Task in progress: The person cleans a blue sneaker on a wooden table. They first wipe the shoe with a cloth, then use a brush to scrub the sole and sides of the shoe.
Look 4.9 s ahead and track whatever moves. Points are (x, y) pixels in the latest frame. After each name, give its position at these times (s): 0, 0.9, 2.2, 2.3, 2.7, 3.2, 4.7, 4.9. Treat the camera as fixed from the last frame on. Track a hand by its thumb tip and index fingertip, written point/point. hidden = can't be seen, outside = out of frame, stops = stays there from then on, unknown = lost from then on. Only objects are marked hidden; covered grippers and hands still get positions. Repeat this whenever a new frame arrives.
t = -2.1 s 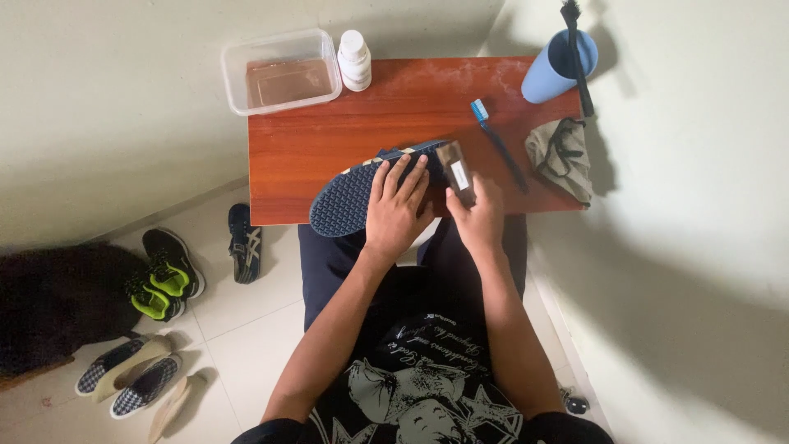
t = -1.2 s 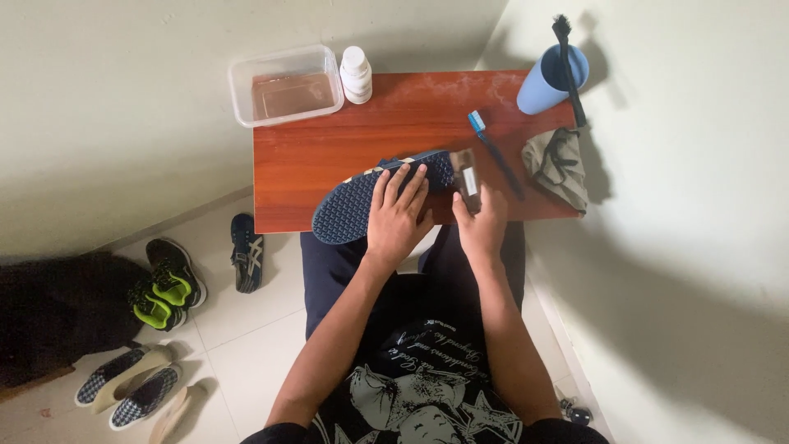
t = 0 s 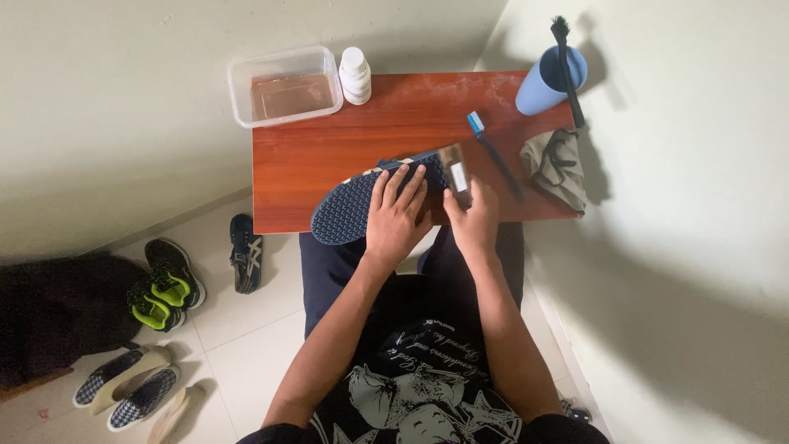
wooden shoe brush with white label: (456, 175) (451, 158) (458, 183) (451, 185) (477, 167) (470, 168) (454, 176) (448, 206)
right hand: (447, 189)/(459, 185) (441, 175)/(459, 169) (446, 198)/(462, 194) (440, 199)/(459, 193) (462, 182)/(475, 181) (460, 182)/(476, 166) (441, 190)/(460, 174) (431, 219)/(458, 196)

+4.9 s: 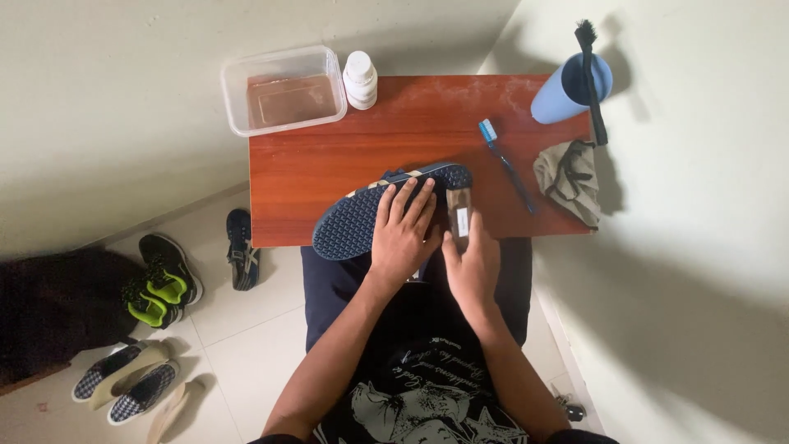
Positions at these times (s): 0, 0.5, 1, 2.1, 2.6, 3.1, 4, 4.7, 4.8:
wooden shoe brush with white label: (460, 220) (464, 194) (465, 168) (466, 219) (479, 178) (487, 190) (484, 155) (477, 151) (465, 183)
left hand: (438, 225)/(434, 192) (435, 226)/(436, 193) (437, 228)/(437, 194) (437, 230)/(434, 194) (427, 215)/(436, 197) (425, 209)/(433, 198) stops
right hand: (442, 232)/(471, 209) (451, 210)/(478, 186) (454, 189)/(479, 164) (453, 233)/(480, 213) (468, 195)/(495, 174) (473, 206)/(500, 188) (469, 172)/(499, 155) (465, 169)/(495, 149) (452, 200)/(483, 179)

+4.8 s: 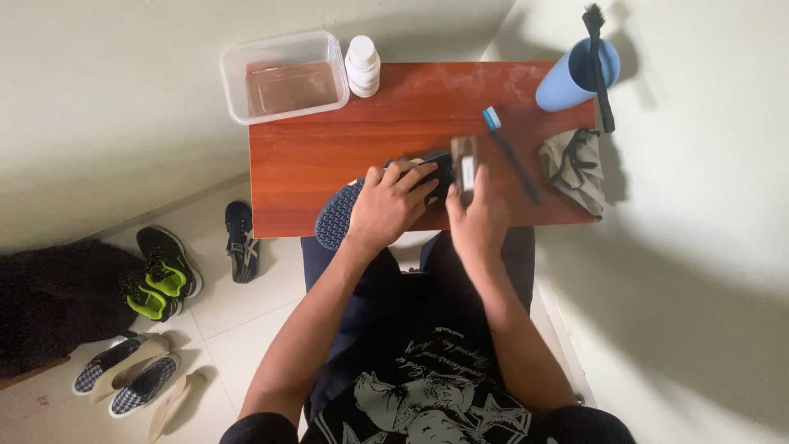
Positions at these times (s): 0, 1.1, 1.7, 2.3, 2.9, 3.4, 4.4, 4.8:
wooden shoe brush with white label: (465, 171) (477, 195) (471, 207) (466, 162) (494, 167) (485, 197) (482, 192) (472, 161)
right hand: (451, 189)/(483, 168) (467, 210)/(492, 193) (460, 222)/(485, 201) (456, 180)/(485, 158) (477, 182)/(507, 160) (475, 212)/(503, 195) (469, 209)/(498, 194) (458, 176)/(487, 158)

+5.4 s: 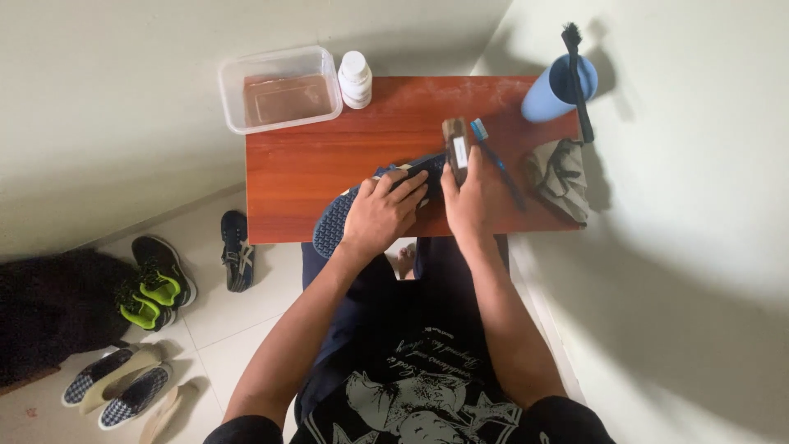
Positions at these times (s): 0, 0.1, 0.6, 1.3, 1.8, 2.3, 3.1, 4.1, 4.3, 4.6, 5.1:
wooden shoe brush with white label: (457, 152) (459, 147) (451, 187) (456, 183) (471, 161) (452, 171) (460, 177) (458, 183) (470, 174) (465, 173) (466, 165)
right hand: (447, 165)/(475, 147) (446, 161)/(475, 143) (442, 204)/(466, 182) (447, 198)/(466, 172) (456, 177)/(481, 162) (443, 186)/(466, 170) (450, 191)/(470, 179) (450, 195)/(471, 181) (458, 192)/(485, 177) (457, 193)/(481, 173) (453, 185)/(478, 168)

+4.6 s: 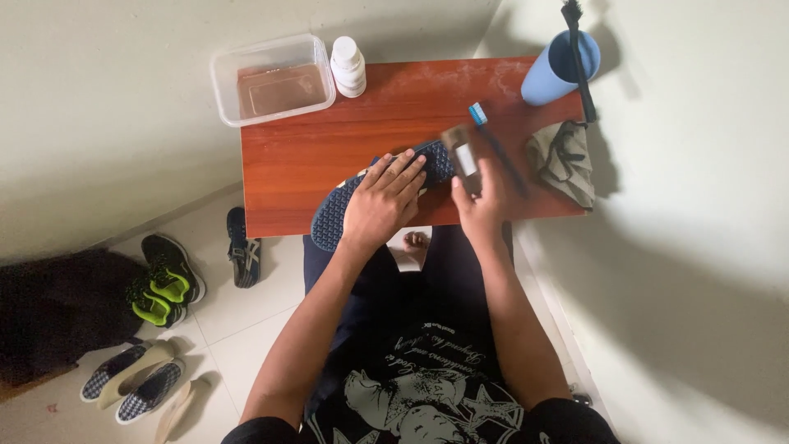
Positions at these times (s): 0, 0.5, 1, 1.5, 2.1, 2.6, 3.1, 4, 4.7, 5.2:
wooden shoe brush with white label: (464, 159) (464, 152) (449, 157) (465, 144) (474, 153) (452, 180) (475, 160) (451, 171) (462, 152) (447, 159)
right hand: (456, 180)/(479, 158) (451, 172)/(477, 154) (442, 179)/(466, 157) (451, 163)/(477, 143) (462, 173)/(485, 154) (443, 197)/(462, 185) (464, 180)/(482, 165) (446, 188)/(466, 171) (455, 171)/(470, 157) (440, 177)/(457, 161)

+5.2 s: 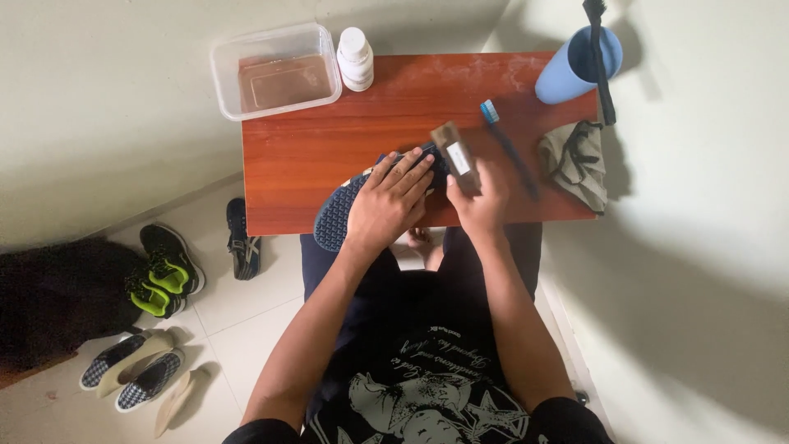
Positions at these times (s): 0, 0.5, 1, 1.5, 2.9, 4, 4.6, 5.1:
wooden shoe brush with white label: (456, 158) (473, 147) (457, 153) (460, 156) (482, 151) (491, 149) (463, 163) (463, 150)
right hand: (448, 176)/(467, 160) (462, 168)/(483, 152) (448, 171)/(471, 157) (449, 173)/(470, 155) (471, 168)/(489, 159) (477, 169)/(490, 167) (456, 182)/(473, 175) (458, 168)/(477, 154)

